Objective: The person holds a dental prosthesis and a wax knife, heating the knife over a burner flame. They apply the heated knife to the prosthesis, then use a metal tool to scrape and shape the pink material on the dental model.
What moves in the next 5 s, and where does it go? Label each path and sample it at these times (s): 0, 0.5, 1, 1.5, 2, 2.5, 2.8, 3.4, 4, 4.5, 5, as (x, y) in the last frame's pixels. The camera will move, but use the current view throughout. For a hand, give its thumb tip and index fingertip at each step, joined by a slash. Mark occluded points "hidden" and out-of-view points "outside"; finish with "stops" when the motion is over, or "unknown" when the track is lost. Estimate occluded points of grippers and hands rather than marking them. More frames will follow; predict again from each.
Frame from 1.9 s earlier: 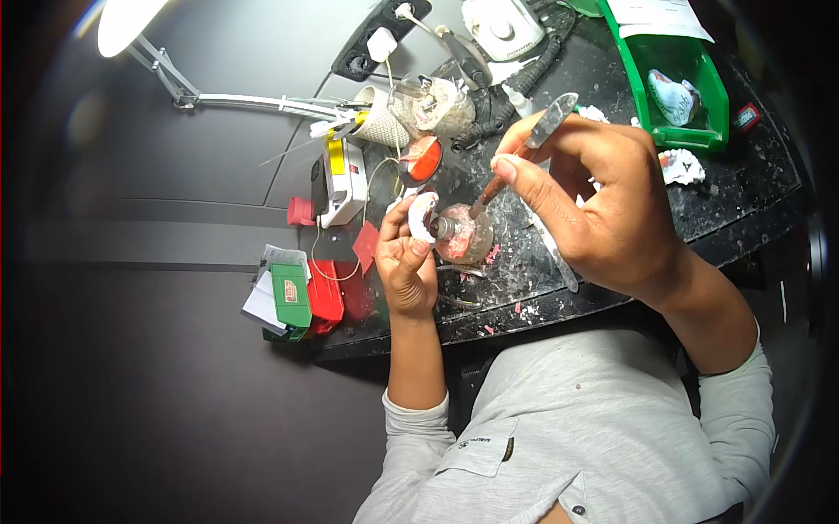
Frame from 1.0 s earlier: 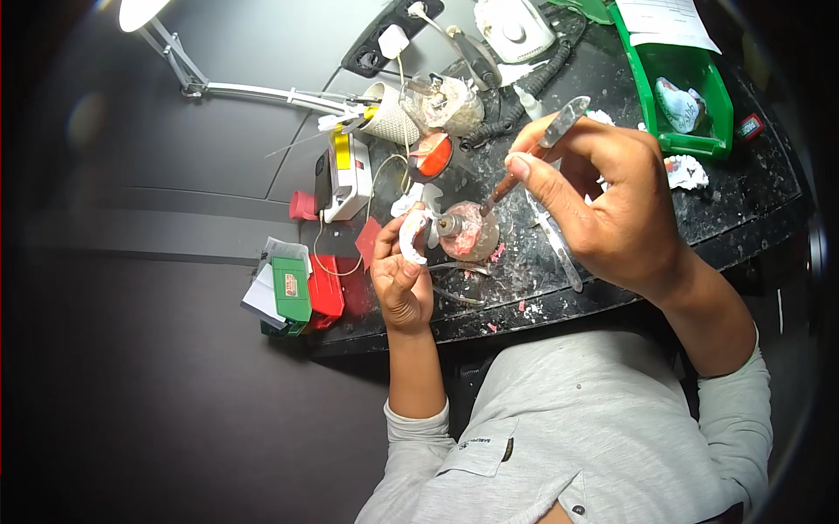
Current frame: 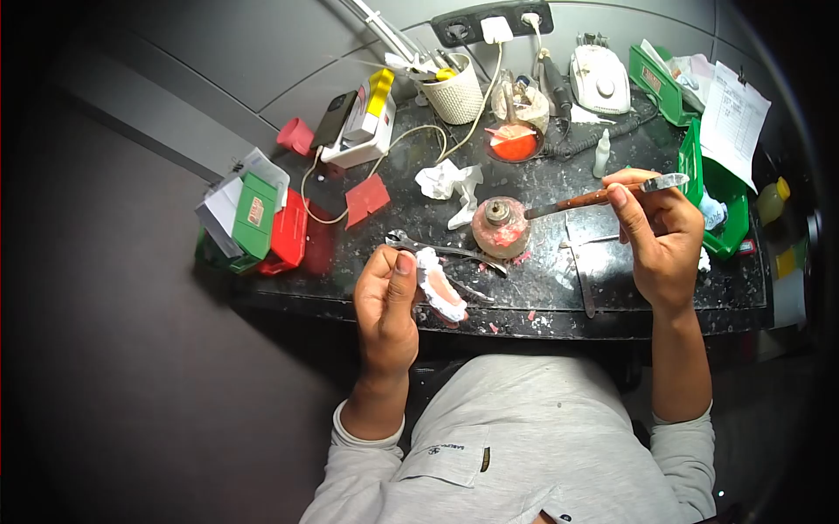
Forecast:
white dental model with pink wax: (440, 286) (497, 261) (603, 230) (551, 252) (492, 276) (444, 246) (450, 253) (449, 258) (449, 256) stops
wax knife with wooden handle: (603, 196) (590, 189) (642, 167) (692, 159) (639, 166) (557, 145) (564, 167) (558, 172) (560, 172) (559, 171) (542, 209)
left hand: (396, 251)/(419, 271) (456, 252)/(457, 262) (533, 301)/(520, 290) (601, 256)/(624, 224) (515, 323)/(481, 237) (477, 279)/(423, 224) (481, 286)/(430, 230) (485, 288)/(436, 227) (484, 292)/(419, 233) stops
right hand: (613, 190)/(610, 185) (606, 176)/(600, 182) (645, 160)/(639, 162) (708, 153)/(700, 151) (649, 159)/(641, 158) (570, 114)/(563, 121) (590, 138)/(576, 142) (582, 147)/(572, 150) (585, 150)/(575, 155) (585, 150)/(576, 154) (577, 173)/(565, 193)

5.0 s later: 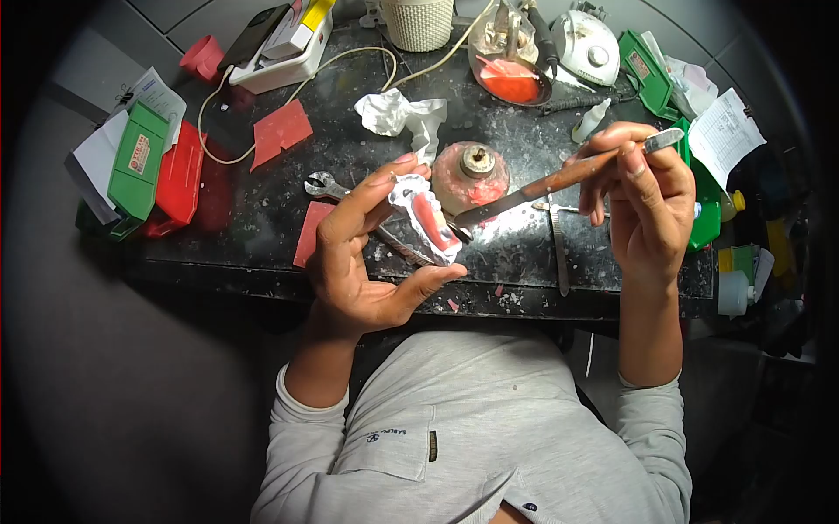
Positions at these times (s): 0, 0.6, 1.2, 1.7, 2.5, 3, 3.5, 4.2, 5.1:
white dental model with pink wax: (426, 219) (422, 217) (420, 218) (427, 220) (437, 237) (431, 232) (443, 242) (440, 239) (435, 223)
wax knife with wooden handle: (572, 176) (556, 187) (563, 186) (570, 181) (555, 187) (564, 194) (555, 187) (552, 178) (569, 174)
left hand: (461, 270)/(384, 179) (461, 272)/(381, 172) (459, 272)/(382, 167) (456, 255)/(407, 168) (462, 264)/(430, 176) (461, 261)/(428, 172) (466, 270)/(441, 182) (468, 272)/(435, 180) (460, 267)/(406, 179)
right hand: (633, 149)/(606, 165) (605, 160)/(592, 169) (615, 160)/(593, 169) (625, 153)/(604, 157) (589, 169)/(573, 165) (592, 176)/(594, 184) (580, 173)/(577, 174) (586, 165)/(573, 162) (623, 149)/(600, 154)

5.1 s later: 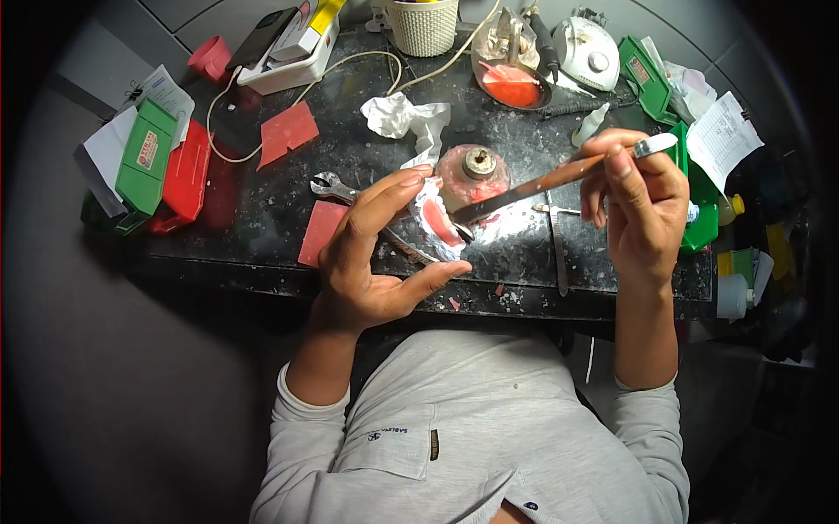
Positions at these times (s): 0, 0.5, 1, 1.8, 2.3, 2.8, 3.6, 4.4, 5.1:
white dental model with pink wax: (438, 220) (439, 229) (436, 228) (371, 166) (330, 133) (335, 124) (396, 117) (477, 134) (490, 142)
wax knife with wooden handle: (566, 174) (547, 181) (558, 187) (655, 173) (634, 190) (616, 191) (622, 190) (636, 191) (631, 190)
left hand: (461, 264)/(411, 178) (466, 273)/(422, 179) (466, 270)/(421, 181) (330, 168)/(338, 135) (303, 135)/(346, 111) (293, 125)/(330, 95) (364, 107)/(395, 97) (482, 153)/(444, 96) (497, 171)/(456, 104)
right hand: (618, 149)/(596, 155) (580, 163)/(571, 170) (593, 156)/(582, 169) (671, 161)/(658, 160) (633, 193)/(634, 196) (613, 205)/(623, 213) (619, 209)/(631, 215) (633, 211)/(643, 212) (627, 215)/(640, 211)

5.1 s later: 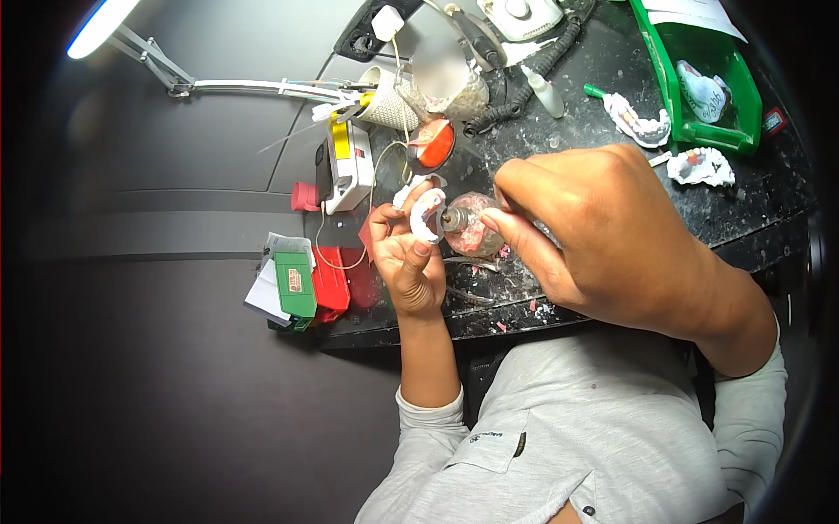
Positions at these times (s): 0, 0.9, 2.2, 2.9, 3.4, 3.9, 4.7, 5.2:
white dental model with pink wax: (425, 215) (375, 236) (365, 277) (374, 232) (408, 220) (420, 218) (382, 275) (378, 276)
left hand: (424, 242)/(394, 203) (366, 245)/(365, 232) (362, 291)/(352, 266) (374, 235)/(351, 228) (412, 217)/(386, 215) (418, 218)/(400, 212) (374, 287)/(365, 272) (370, 291)/(361, 271)
right hand: (518, 221)/(533, 204) (501, 210)/(525, 207) (501, 210)/(531, 203) (506, 205)/(534, 201) (508, 213)/(534, 206) (510, 214)/(532, 207) (504, 211)/(527, 201) (483, 198)/(499, 190)

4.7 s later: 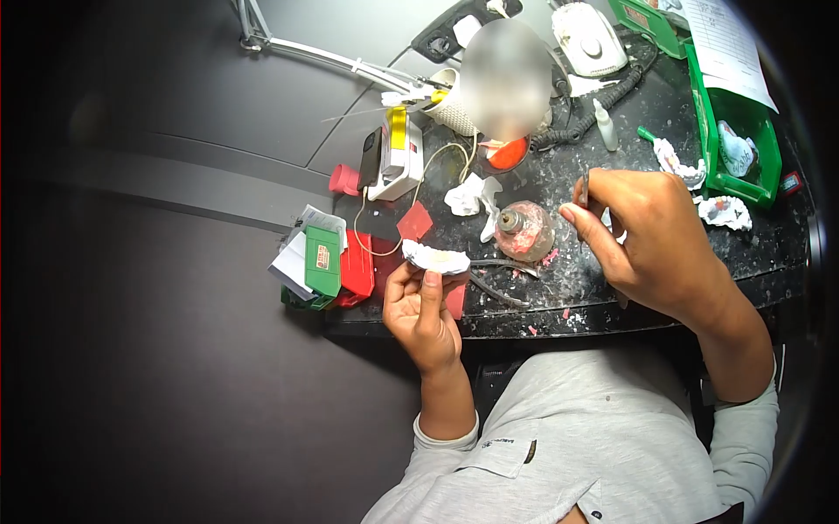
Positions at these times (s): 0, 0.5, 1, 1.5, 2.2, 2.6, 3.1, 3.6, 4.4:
white dental model with pink wax: (437, 258) (435, 257) (449, 242) (449, 251) (466, 263) (468, 264) (471, 265) (479, 270) (455, 216)
wax knife with wooden handle: (583, 196) (576, 195) (556, 150) (534, 195) (508, 235) (510, 237) (514, 234) (517, 224) (596, 147)
left hand: (428, 268)/(419, 253) (425, 270)/(419, 250) (438, 251)/(436, 234) (438, 261)/(438, 242) (450, 267)/(458, 249) unknown
right hand: (578, 212)/(596, 209) (569, 196)/(580, 193) (556, 154)/(539, 139) (544, 188)/(544, 174) (517, 217)/(514, 207) (519, 221)/(516, 212) (519, 216)/(521, 208) (524, 207)/(528, 204) (608, 136)/(604, 130)

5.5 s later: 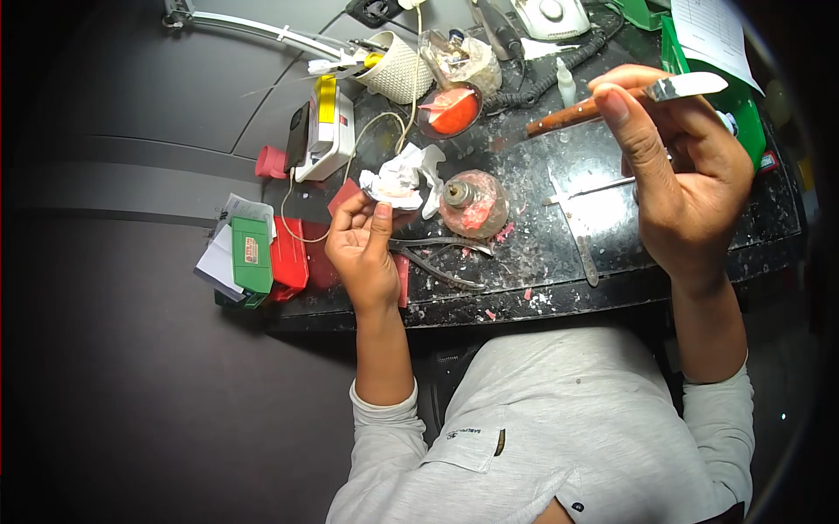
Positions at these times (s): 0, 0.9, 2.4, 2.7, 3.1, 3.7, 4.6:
white dental model with pink wax: (392, 191) (434, 177) (414, 328) (412, 361) (407, 360) (409, 347) (399, 319)
wax knife with wooden handle: (603, 107) (619, 109) (585, 114) (574, 117) (569, 118) stops
left hand: (383, 199)/(374, 186) (430, 179)/(419, 161) (374, 345)/(385, 289) (373, 377)/(392, 325) (373, 368)/(392, 327) (371, 368)/(387, 317) (359, 325)/(383, 290)
right hand: (611, 100)/(605, 94) (619, 101)/(612, 93) (593, 101)/(594, 98) (584, 101)/(585, 101) (579, 105)/(581, 105) (582, 104)/(575, 105) (574, 105)/(575, 105)

